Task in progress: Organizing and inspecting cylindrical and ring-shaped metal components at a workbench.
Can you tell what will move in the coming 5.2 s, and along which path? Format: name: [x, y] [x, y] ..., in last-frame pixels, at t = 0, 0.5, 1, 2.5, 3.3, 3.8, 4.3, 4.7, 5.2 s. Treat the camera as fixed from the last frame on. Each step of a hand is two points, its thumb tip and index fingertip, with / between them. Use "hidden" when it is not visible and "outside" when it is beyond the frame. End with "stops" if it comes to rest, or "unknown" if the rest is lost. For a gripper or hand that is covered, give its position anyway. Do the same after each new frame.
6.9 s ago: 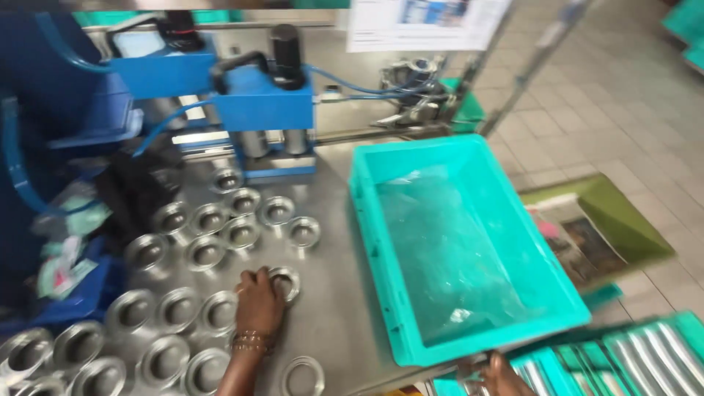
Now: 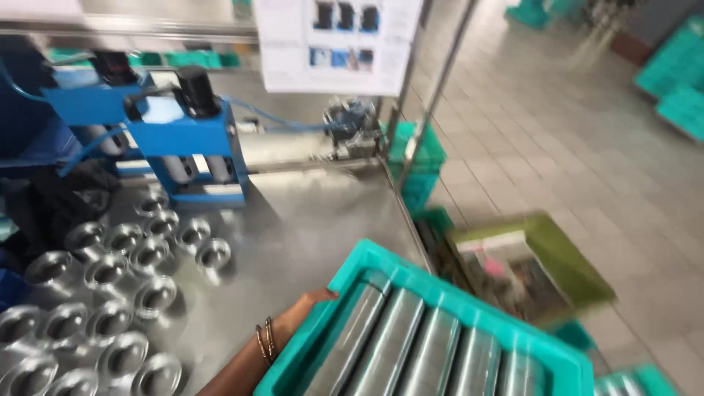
teal crate of stacked metal rings: [429, 346] [408, 284] [393, 239] [389, 203] stops
left hand: [335, 294]/[340, 309] [338, 182]/[335, 179] [304, 364]/[310, 368] [241, 316]/[229, 293] [310, 292]/[306, 276] [300, 282]/[295, 268] [297, 281]/[293, 268] [297, 286]/[294, 272] [304, 289]/[302, 275]

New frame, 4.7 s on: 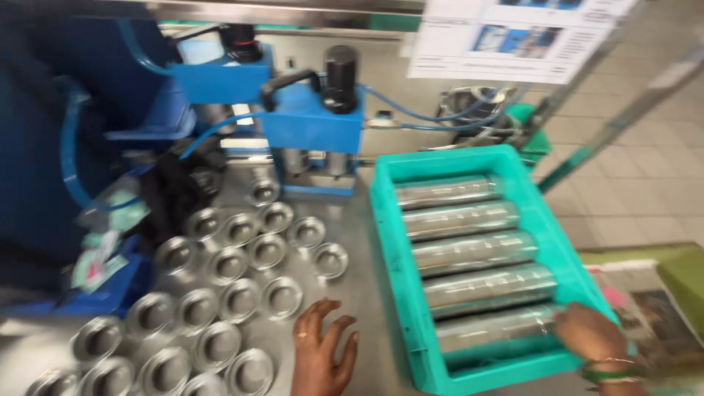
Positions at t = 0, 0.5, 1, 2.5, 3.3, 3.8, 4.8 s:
shiny steel ring: hidden hidden hidden [346, 327] [272, 328] [272, 328] [208, 323]
shiny steel ring: hidden hidden hidden hidden [453, 288] [310, 322] [253, 337]
shiny steel ring: hidden hidden hidden hidden hidden [356, 359] [247, 388]
left hand: [354, 335]/[352, 320] [361, 336]/[360, 320] [368, 334]/[367, 318] [346, 319]/[350, 313] [431, 338]/[419, 294] [332, 337]/[318, 326] [242, 377]/[259, 338]
right hand: [556, 313]/[569, 320] [537, 299]/[565, 301] [533, 296]/[564, 293] [522, 304]/[540, 283] [490, 260]/[478, 253] [388, 330]/[382, 327] [490, 290]/[494, 288]

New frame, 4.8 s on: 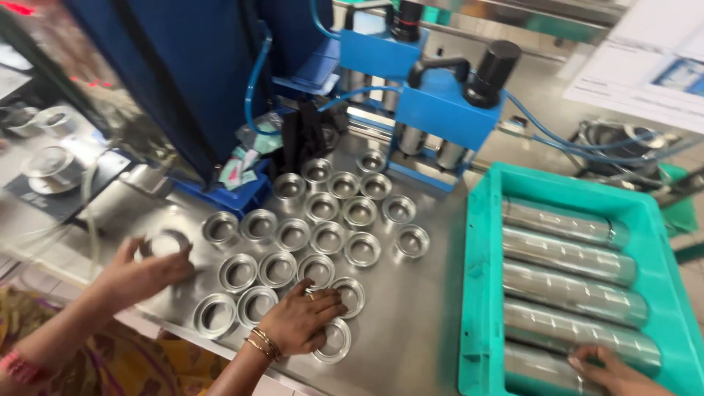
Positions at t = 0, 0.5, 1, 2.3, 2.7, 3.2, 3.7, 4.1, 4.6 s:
shiny steel ring: [316, 272] [267, 246] [267, 246] hidden hidden hidden hidden hidden hidden
shiny steel ring: [347, 297] [307, 268] [282, 273] stops
shiny steel ring: [330, 339] [286, 306] [266, 311] stops
shiny steel ring: hidden hidden [420, 353] [333, 284] [313, 277] [313, 277] [313, 277] [330, 255] hidden
shiny steel ring: hidden hidden hidden [365, 285] [348, 272] [348, 272] [348, 272] [362, 270] hidden
shiny steel ring: hidden hidden hidden hidden [535, 329] [351, 314] [319, 311] [318, 303] [316, 292]
shiny steel ring: hidden hidden hidden hidden hidden [413, 335] [377, 305] stops
left hand: [320, 332]/[342, 305] [287, 301]/[304, 276] [425, 369]/[434, 304] [372, 309]/[357, 287] [461, 361]/[449, 305] [362, 349]/[339, 298] [372, 355]/[355, 302] [366, 299]/[363, 280] [393, 336]/[402, 318]

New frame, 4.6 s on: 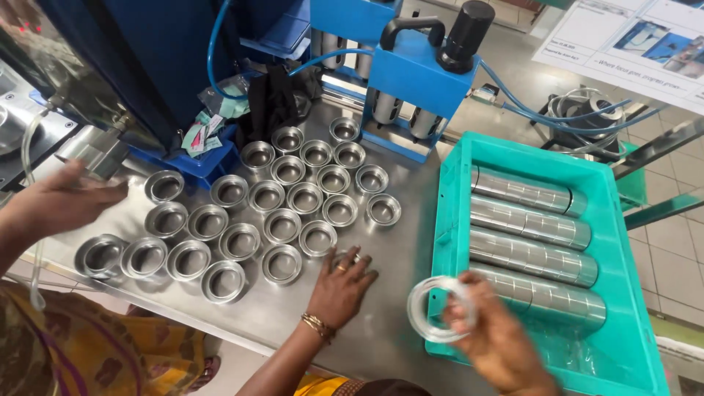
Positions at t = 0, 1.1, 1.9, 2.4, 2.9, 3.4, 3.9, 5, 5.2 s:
shiny steel ring: [348, 266] [338, 274] [326, 262] [326, 262] [326, 262] [323, 264] [320, 242] hidden hidden
shiny steel ring: [442, 309] [304, 310] [297, 303] stops
shiny steel ring: hidden [486, 316] [442, 291] [340, 312] [351, 313] [353, 312] hidden [303, 269] [303, 269]
shiny steel ring: hidden hidden hidden [398, 297] [375, 277] [379, 281] [358, 284] [343, 262] [343, 262]
shiny steel ring: hidden hidden hidden hidden hidden hidden [510, 343] [348, 340] [335, 320]
shiny steel ring: hidden hidden hidden hidden hidden hidden hidden [386, 302] [369, 298]
left hand: [367, 293]/[375, 275] [334, 325]/[348, 294] [444, 340]/[426, 254] [343, 296]/[354, 292] [352, 301]/[349, 299] [346, 303]/[367, 283] [349, 270]/[363, 248] [362, 362]/[351, 305] [360, 343]/[359, 302]
right hand: [475, 292]/[458, 283] [491, 316]/[489, 295] [482, 283]/[466, 263] [406, 290]/[406, 276] [380, 290]/[393, 266] [493, 311]/[501, 273] [503, 335]/[514, 307] [407, 294]/[403, 286] [380, 329]/[389, 294]

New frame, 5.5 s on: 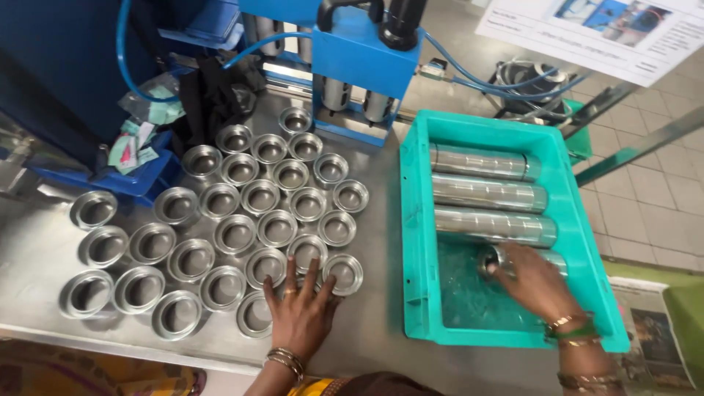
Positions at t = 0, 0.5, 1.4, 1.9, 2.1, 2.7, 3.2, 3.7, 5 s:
shiny steel ring: [257, 315] [232, 316] hidden hidden hidden hidden hidden hidden hidden
shiny steel ring: [342, 274] [329, 294] [237, 299] [238, 316] stops
shiny steel ring: [495, 264] [506, 312] [477, 280] [300, 296] [290, 277] [285, 274] [286, 262] [249, 260] [257, 256]
shiny steel ring: hidden hidden hidden [349, 308] [351, 293] [328, 257] [325, 248] [258, 265] [258, 265]
shiny steel ring: hidden hidden hidden [530, 281] [530, 281] [541, 269] [543, 301] [363, 329] [297, 273]
left hand: [337, 302]/[334, 276] [320, 317]/[315, 291] [253, 316]/[248, 285] [333, 313]/[319, 268] [316, 296]/[308, 262] [342, 276]/[337, 241] [340, 283]/[333, 253] [381, 335]/[384, 288] [322, 284]/[300, 259]
right hand: [491, 267]/[498, 245] [501, 308]/[520, 280] [507, 282]/[499, 249] [367, 288]/[364, 281] [362, 286]/[363, 272] [526, 272]/[550, 245] [549, 292]/[546, 268] [386, 287]/[380, 259] [441, 269]/[448, 243]

